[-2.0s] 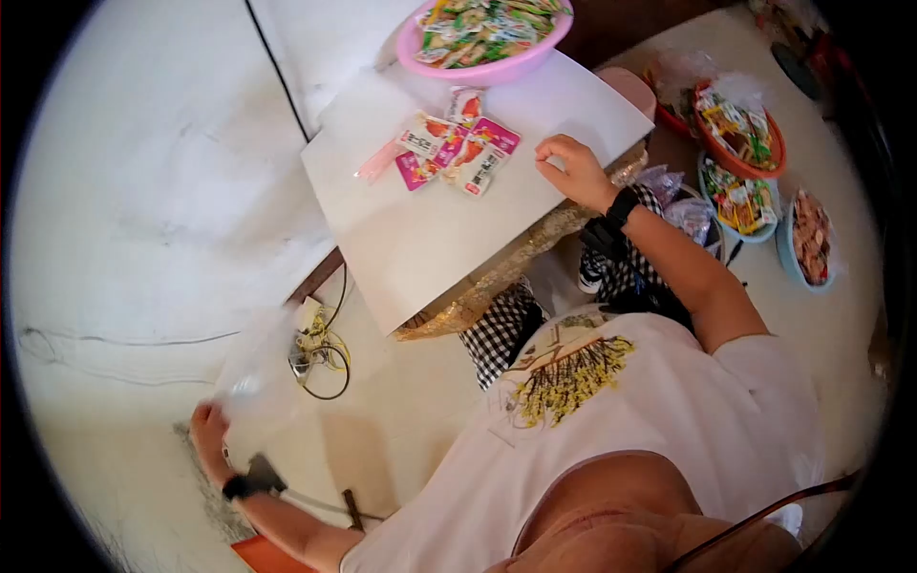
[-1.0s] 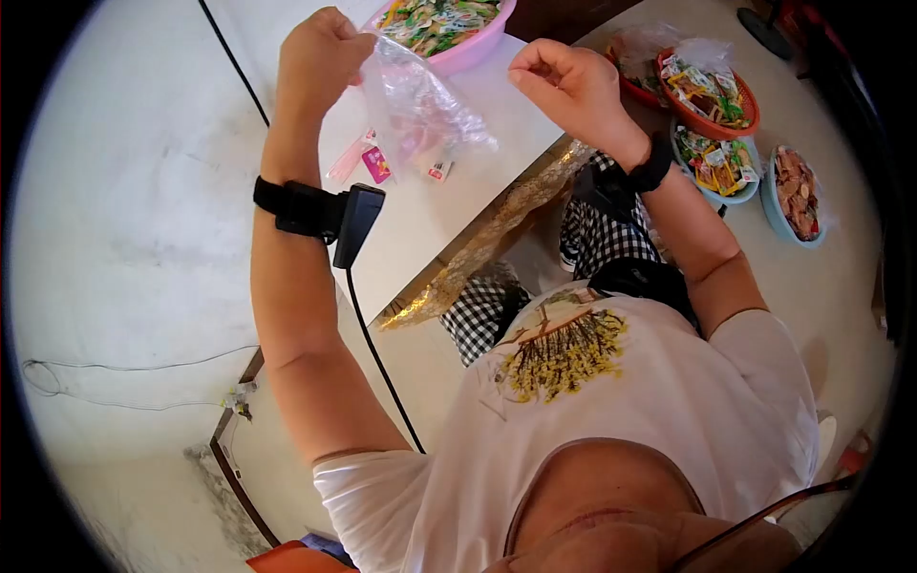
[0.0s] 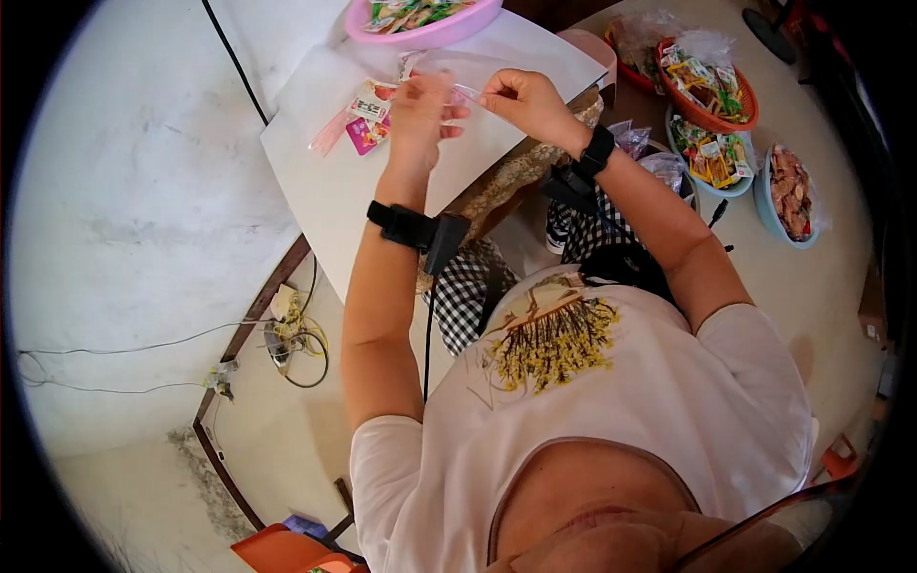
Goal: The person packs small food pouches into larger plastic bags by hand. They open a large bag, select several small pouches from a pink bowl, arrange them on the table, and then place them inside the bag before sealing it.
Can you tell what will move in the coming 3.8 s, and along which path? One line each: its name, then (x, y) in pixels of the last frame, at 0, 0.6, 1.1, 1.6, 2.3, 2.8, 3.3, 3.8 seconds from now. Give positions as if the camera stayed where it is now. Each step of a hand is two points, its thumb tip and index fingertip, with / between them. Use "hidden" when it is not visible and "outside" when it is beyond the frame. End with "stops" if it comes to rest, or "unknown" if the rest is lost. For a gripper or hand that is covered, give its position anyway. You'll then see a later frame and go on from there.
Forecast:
clear plastic zip bag: (451, 89) (493, 83) (486, 76) (496, 65) (485, 95) (460, 109) stops
pink and white snack pouch: (424, 107) (424, 107) (424, 107) (424, 107) (412, 117) (363, 151) (391, 194) (401, 206)
left hand: (448, 76)/(443, 84) (474, 105)/(457, 109) (443, 57)/(440, 53) (464, 116)/(460, 103) (419, 141)/(399, 139) (360, 177)/(363, 172) (392, 220)/(368, 202) (394, 226)/(397, 218)
right hand: (482, 101)/(488, 103) (525, 51)/(531, 52) (526, 57)/(525, 52) (544, 108)/(538, 105) (524, 123)/(529, 125) (503, 135)/(511, 137) (501, 141)/(508, 142) (497, 138)/(502, 137)

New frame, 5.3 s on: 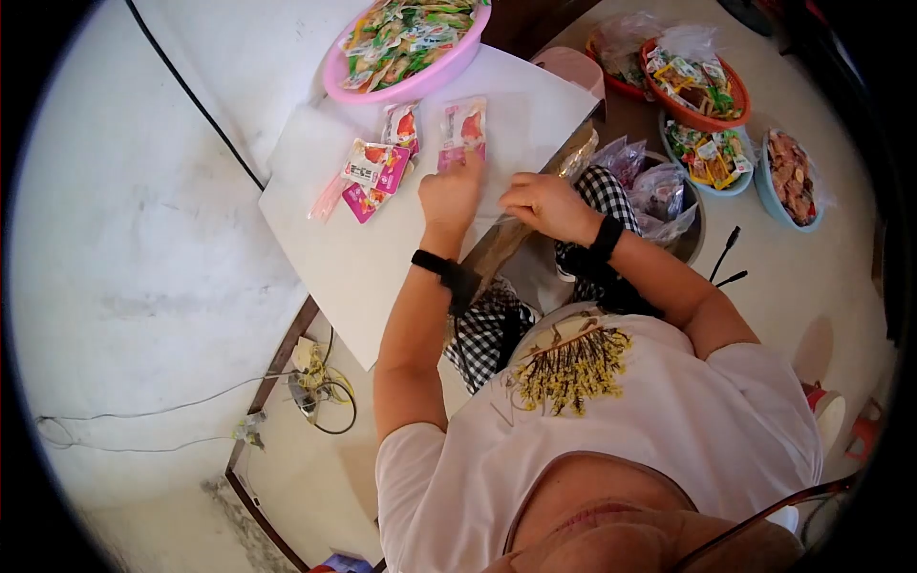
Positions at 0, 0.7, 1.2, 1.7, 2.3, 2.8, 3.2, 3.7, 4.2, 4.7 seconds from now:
pink and white snack pouch: (375, 165) (376, 160) (369, 160) (464, 254) (490, 148) (500, 122) stops
pink and white snack pouch: (367, 196) (367, 196) (367, 196) (367, 196) (367, 196) (367, 196) (369, 182) (398, 220) (397, 274) (469, 203)
left hand: (467, 173)/(465, 169) (393, 168)/(347, 175) (372, 181)/(367, 179) (435, 262)/(442, 263) (482, 170)/(488, 165) (498, 170)/(497, 149) (391, 192)/(381, 170) (401, 242)/(381, 216) (397, 282)/(393, 269) (458, 213)/(461, 202)
right hand: (512, 208)/(509, 204) (513, 204)/(513, 200) (511, 204)/(512, 202) (501, 195)/(504, 192) (507, 201)/(504, 195) (512, 198)/(509, 193) (502, 200)/(505, 198) (507, 203)/(507, 198) (505, 201)/(506, 197) (501, 197)/(494, 188)

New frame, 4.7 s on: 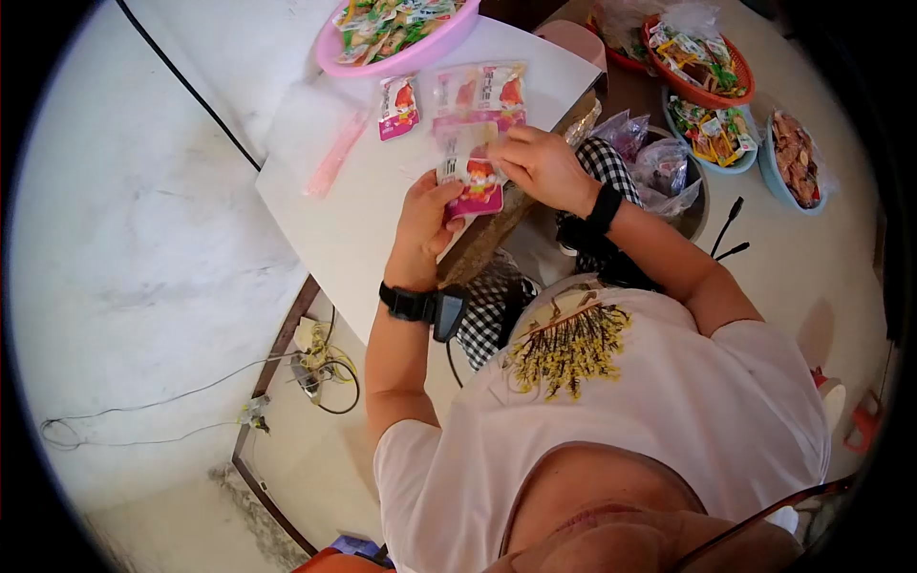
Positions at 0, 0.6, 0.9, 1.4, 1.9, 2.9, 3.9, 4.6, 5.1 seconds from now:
clear plastic zip bag: (479, 115) (473, 113) (469, 114) (457, 117) (457, 124) (463, 125) (477, 99) (484, 91) (481, 109)
pink and white snack pouch: (470, 172) (461, 101) (462, 99) (452, 97) stops
pink and white snack pouch: (398, 106) (398, 106) (398, 106) (398, 106) (395, 108) (422, 234) (487, 121) (505, 88) (497, 85)
left hand: (459, 183)/(462, 172) (472, 149)/(465, 130) (502, 156)/(504, 131) (472, 143)/(460, 118) (383, 130)/(375, 139) (396, 252)/(399, 252) (478, 139)/(480, 139) (499, 116)/(501, 108) (477, 170)/(481, 159)
right hand: (503, 166)/(496, 156) (501, 171)/(496, 167) (500, 170)/(495, 165) (506, 165)/(499, 159) (504, 163)/(499, 157) (500, 153)/(502, 149) (507, 156)/(503, 149) (526, 143)/(518, 134) (527, 155)/(526, 132)

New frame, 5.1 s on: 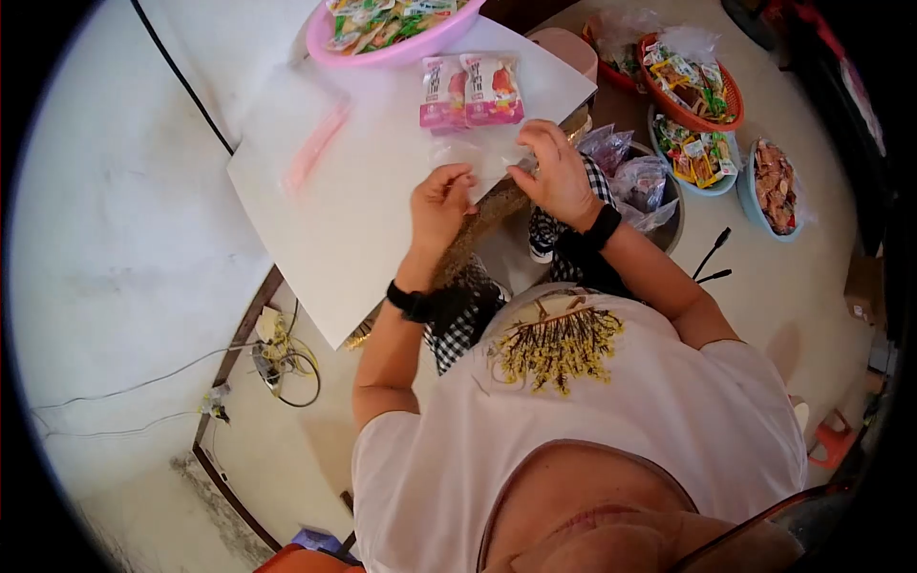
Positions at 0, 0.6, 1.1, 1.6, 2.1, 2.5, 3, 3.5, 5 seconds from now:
clear plastic zip bag: (473, 115) (470, 118) (469, 127) (449, 125) (383, 181) (361, 211) (348, 211) (348, 221) (365, 206)
left hand: (461, 177)/(466, 166) (438, 180)/(441, 167) (418, 181)/(417, 177) (387, 171)/(381, 168) (300, 202)/(290, 206) (282, 237)/(269, 232) (262, 227)/(265, 226) (264, 210)/(267, 214) (260, 224)/(267, 226)
right hand: (516, 167)/(518, 144) (532, 175)/(522, 158) (536, 170)/(530, 159) (515, 98)/(518, 91) (429, 80)/(444, 68) (402, 104)/(421, 86) (382, 106)/(398, 99) (284, 193)/(275, 169) (408, 115)/(418, 103)

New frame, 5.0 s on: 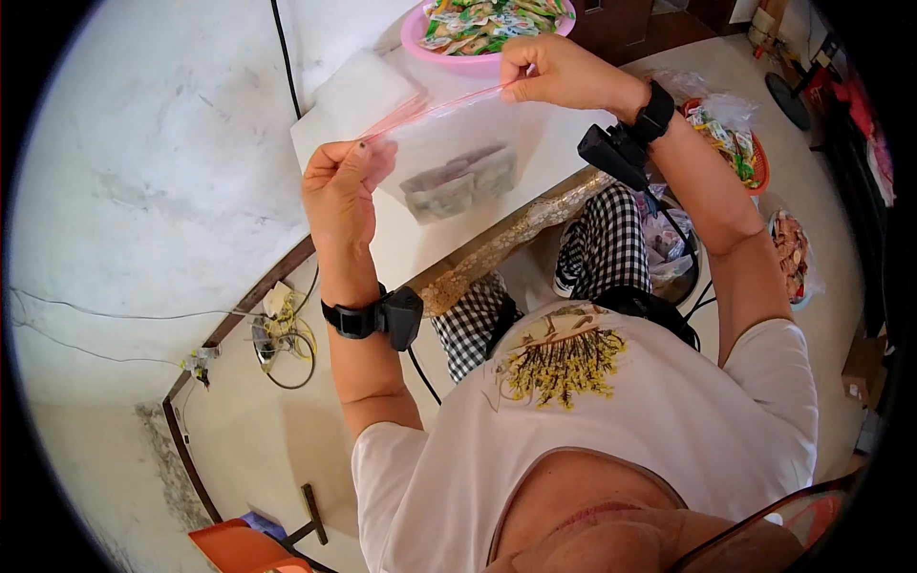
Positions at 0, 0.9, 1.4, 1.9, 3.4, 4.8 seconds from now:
clear plastic zip bag: (451, 158) (464, 167) (549, 127) hidden hidden hidden
left hand: (353, 145)/(359, 149) (458, 106)/(450, 102) (422, 133)/(419, 138) unknown
right hand: (504, 97)/(512, 91) (476, 87)/(470, 98) (582, 46)/(578, 62) unknown

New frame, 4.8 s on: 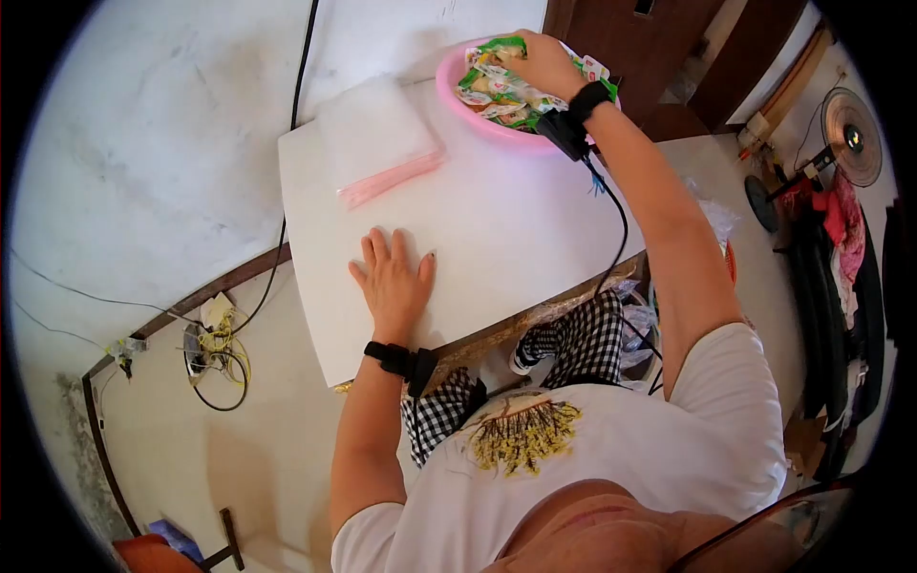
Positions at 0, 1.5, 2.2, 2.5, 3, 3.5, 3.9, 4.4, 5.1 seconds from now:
green-edged snack pouch: (497, 57) (431, 243) (425, 241) (426, 243) (424, 244) (377, 244) (380, 258) stops
green-edged snack pouch: hidden hidden (503, 53) (491, 81) (480, 218) (422, 234) stops
green-edged snack pouch: hidden hidden hidden hidden hidden hidden hidden (536, 82) (501, 88)
left hand: (426, 258)/(396, 237) (442, 267)/(424, 228) (436, 266)/(417, 227) (435, 266)/(417, 228) (435, 266)/(416, 229) (415, 273)/(405, 225) (494, 304)/(472, 262) stops
right hand: (509, 65)/(507, 49) (453, 155)/(454, 149) (515, 48)/(516, 43) (502, 42)/(501, 36) (500, 249)/(484, 236) (437, 261)/(420, 240) (544, 138)/(544, 129) (545, 100)/(547, 86) (534, 50)/(529, 62)

